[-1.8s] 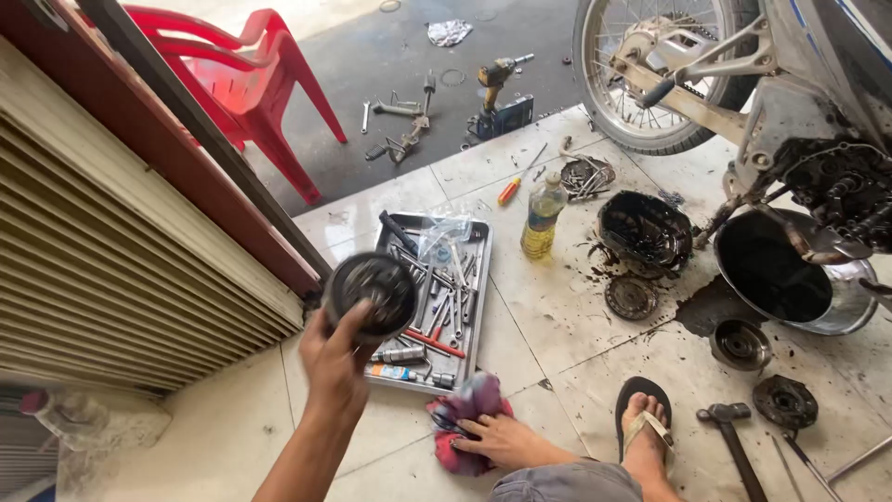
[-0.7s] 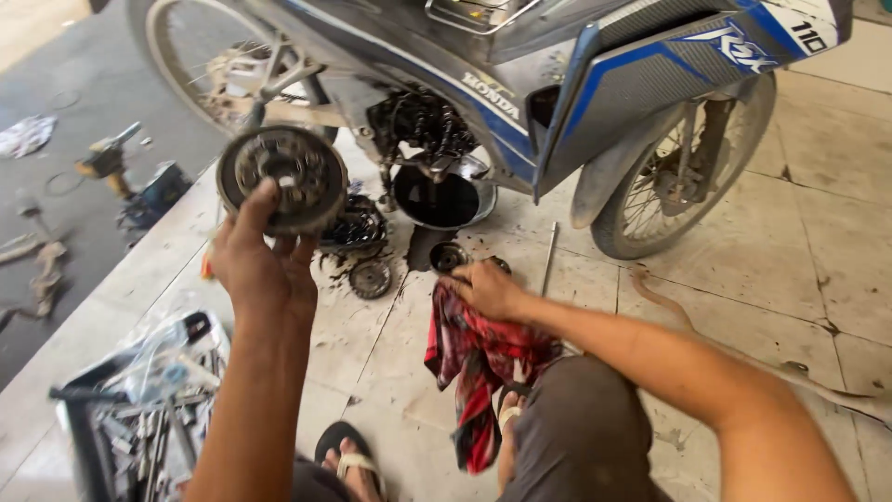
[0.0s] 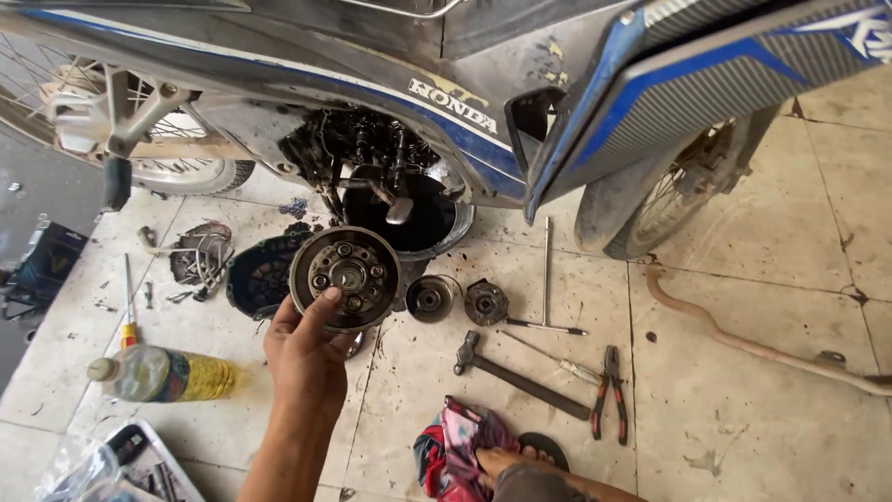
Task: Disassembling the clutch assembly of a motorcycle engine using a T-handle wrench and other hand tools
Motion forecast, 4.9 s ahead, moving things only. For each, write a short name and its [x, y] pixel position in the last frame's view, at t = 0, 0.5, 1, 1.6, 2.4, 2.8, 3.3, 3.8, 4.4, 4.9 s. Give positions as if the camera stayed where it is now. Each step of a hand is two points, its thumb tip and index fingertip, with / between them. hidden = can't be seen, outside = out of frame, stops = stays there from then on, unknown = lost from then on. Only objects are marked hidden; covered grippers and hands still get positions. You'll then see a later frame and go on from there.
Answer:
round metal clutch assembly: [346, 278] [375, 248] [387, 247] [374, 251] [346, 287] [334, 288] [337, 277] [344, 278] stops
T-handle socket wrench: [546, 278] [546, 278] [546, 278] [542, 340] [445, 195] [330, 166] [366, 196] [366, 195] [374, 200] [427, 187]
left hand: [327, 298]/[321, 280] [357, 265]/[354, 251] [374, 253]/[362, 243] [367, 267]/[356, 245] [347, 295]/[322, 275] [329, 292]/[314, 283] [333, 284]/[317, 281] [339, 283]/[323, 279] stops
right hand: [481, 480]/[477, 460] [473, 444]/[476, 444] [554, 324]/[544, 322] [552, 349]/[532, 332] [546, 144]/[452, 148] [283, 137]/[256, 123] [334, 185]/[331, 168] [335, 192]/[331, 173] [333, 194]/[350, 179] [388, 164]/[404, 134]

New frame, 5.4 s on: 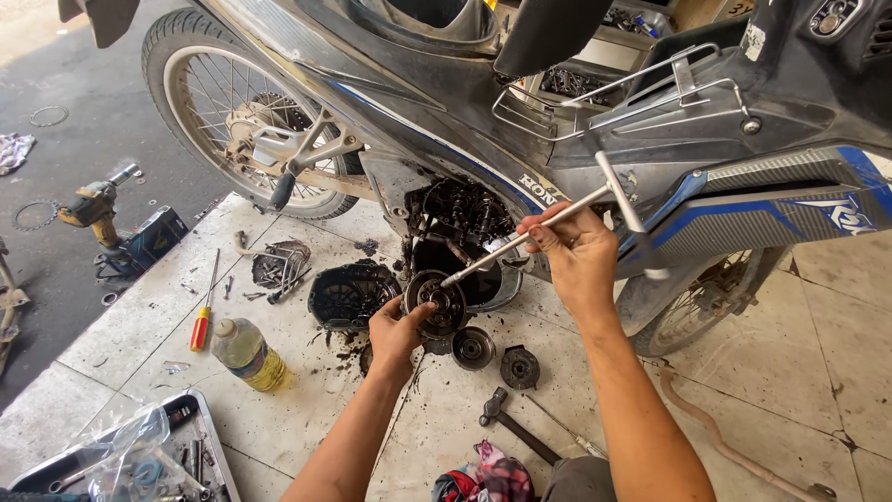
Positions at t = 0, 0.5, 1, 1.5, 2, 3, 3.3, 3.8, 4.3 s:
T-handle socket wrench: [530, 234] [523, 230] [526, 236] [513, 241] [524, 239] stops
right hand: [533, 222]/[543, 213] [528, 216]/[547, 208] [515, 220]/[526, 219] [519, 221]/[520, 215] [528, 233]/[533, 220] [532, 229]/[540, 215] [523, 230]/[543, 220] [517, 221]/[535, 216] [505, 221]/[524, 216]

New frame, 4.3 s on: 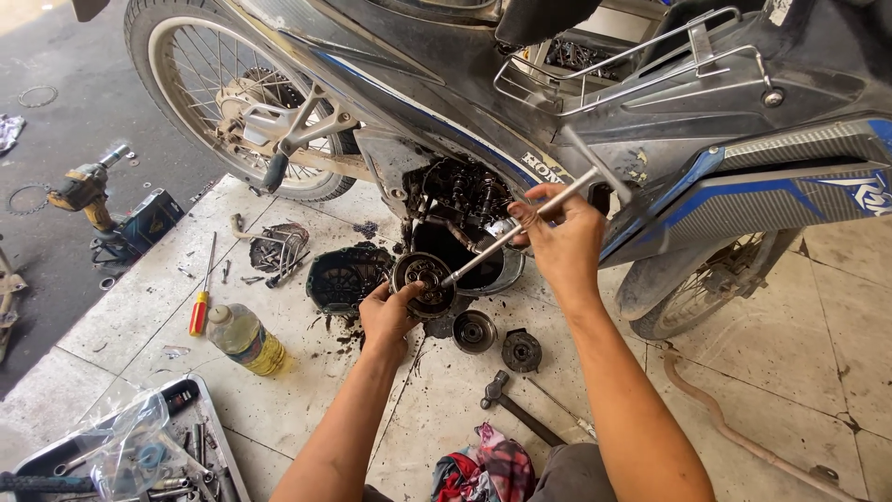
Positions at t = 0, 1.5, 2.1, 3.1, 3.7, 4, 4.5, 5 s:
round metal clutch assembly: [422, 284] [430, 284] [431, 283] [428, 283] [434, 264] [447, 272] [446, 290] [407, 277]
T-handle socket wrench: [524, 224] [509, 230] [509, 230] [506, 227] [530, 290] [515, 299] [508, 305] [543, 358]
left hand: [423, 283]/[409, 280] [430, 283]/[415, 281] [429, 281]/[415, 280] [427, 281]/[413, 280] [433, 276]/[414, 250] [447, 289]/[431, 256] [454, 298]/[433, 272] [410, 288]/[387, 266]
right hand: [507, 204]/[527, 198] [510, 216]/[525, 206] [507, 219]/[515, 209] [511, 214]/[513, 198] [492, 240]/[499, 224] [474, 266]/[477, 249] [462, 263]/[464, 251] [496, 311]/[492, 310]

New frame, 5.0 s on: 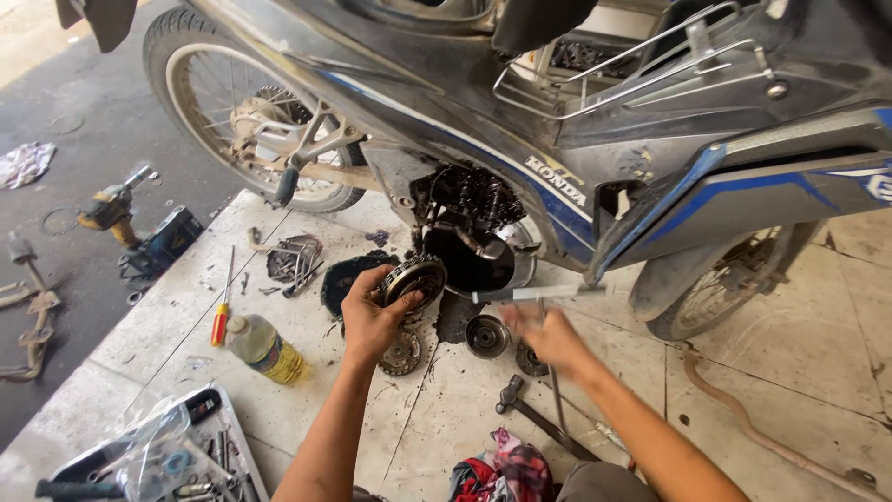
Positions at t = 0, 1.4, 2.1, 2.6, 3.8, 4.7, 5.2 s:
round metal clutch assembly: [414, 283] [427, 287] [431, 292] [431, 291] [427, 293] [425, 295] [437, 294]
T-handle socket wrench: [552, 363] [586, 414] [537, 338] [538, 335] [529, 331] [532, 325] [659, 301]
left hand: [417, 294]/[394, 272] [433, 308]/[420, 274] [435, 313]/[426, 277] [434, 313]/[425, 279] [430, 316]/[422, 282] [429, 316]/[421, 280] [433, 285]/[421, 285]
right hand: [503, 316]/[500, 315] [608, 469]/[596, 450] [547, 380]/[527, 360] [548, 378]/[527, 360] [542, 376]/[520, 364] [558, 368]/[555, 343] [683, 271]/[610, 242]

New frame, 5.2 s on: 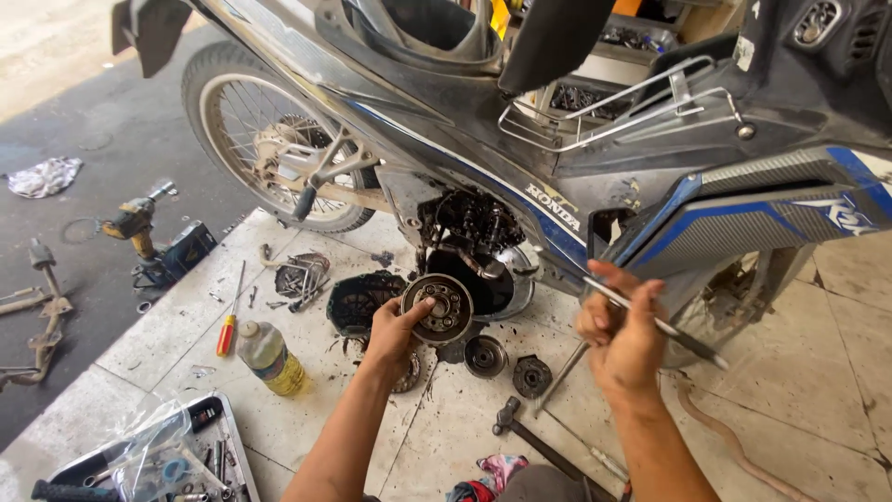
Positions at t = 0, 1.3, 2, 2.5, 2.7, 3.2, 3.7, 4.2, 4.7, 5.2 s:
round metal clutch assembly: [436, 308] [383, 360] [398, 357] [401, 362] [399, 363] [404, 361] stops
T-handle socket wrench: [641, 312] [604, 477] [604, 481] [544, 463] [523, 441] [515, 440] [520, 448] [520, 449] [520, 450] [524, 458]
left hand: [432, 299]/[420, 300] [385, 361]/[373, 345] [387, 367]/[388, 348] [405, 374]/[396, 345] [390, 385]/[407, 347] [408, 387]/[405, 335] [404, 393]/[410, 339] [411, 393]/[408, 340] [408, 396]/[410, 341] [401, 396]/[418, 347]
right hand: [662, 284]/[596, 258] [554, 463]/[548, 443] [553, 466]/[551, 446] [489, 466]/[482, 442] [474, 440]/[459, 411] [474, 447]/[448, 422] [474, 457]/[451, 433] [471, 459]/[450, 434] [469, 458]/[450, 434] [469, 445]/[460, 412]

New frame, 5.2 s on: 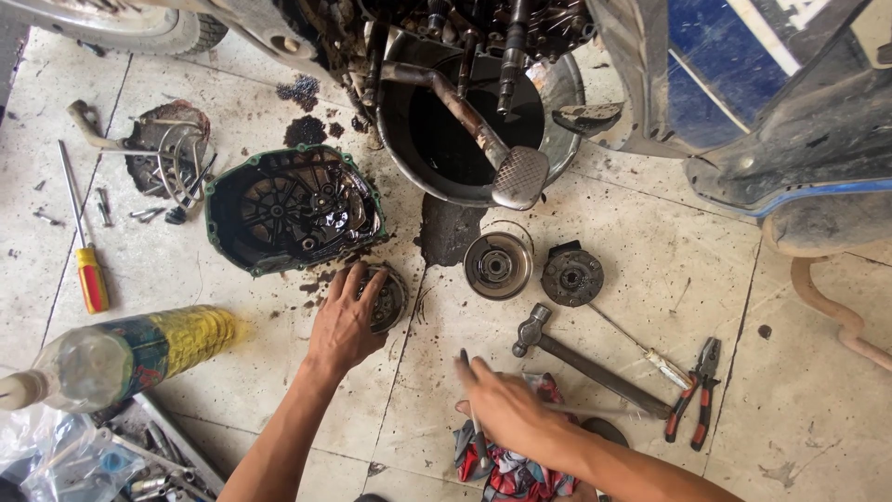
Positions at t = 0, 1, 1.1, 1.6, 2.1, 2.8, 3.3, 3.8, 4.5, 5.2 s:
round metal clutch assembly: [372, 297] [372, 292] [373, 292] [373, 293] [374, 292] [374, 293] [383, 295] [387, 295] stops
T-handle socket wrench: [557, 407] [482, 333] [477, 333] [475, 334] [476, 336] [477, 337] [464, 307] [457, 302] [454, 297] [490, 357]
left hand: [376, 337]/[382, 266] [388, 327]/[377, 260] [388, 327]/[377, 260] [389, 328]/[378, 261] [390, 327]/[379, 260] [396, 326]/[372, 259] [396, 334]/[358, 268] [390, 332]/[349, 271] [389, 323]/[356, 261] [367, 312]/[375, 273]
right hand: [481, 395]/[462, 352] [499, 376]/[484, 377] [494, 381]/[479, 379] [490, 379]/[476, 381] [491, 382]/[476, 384] [496, 386]/[481, 380] [494, 333]/[490, 309] [484, 329]/[478, 302] [485, 329]/[481, 302] [511, 378]/[504, 353]

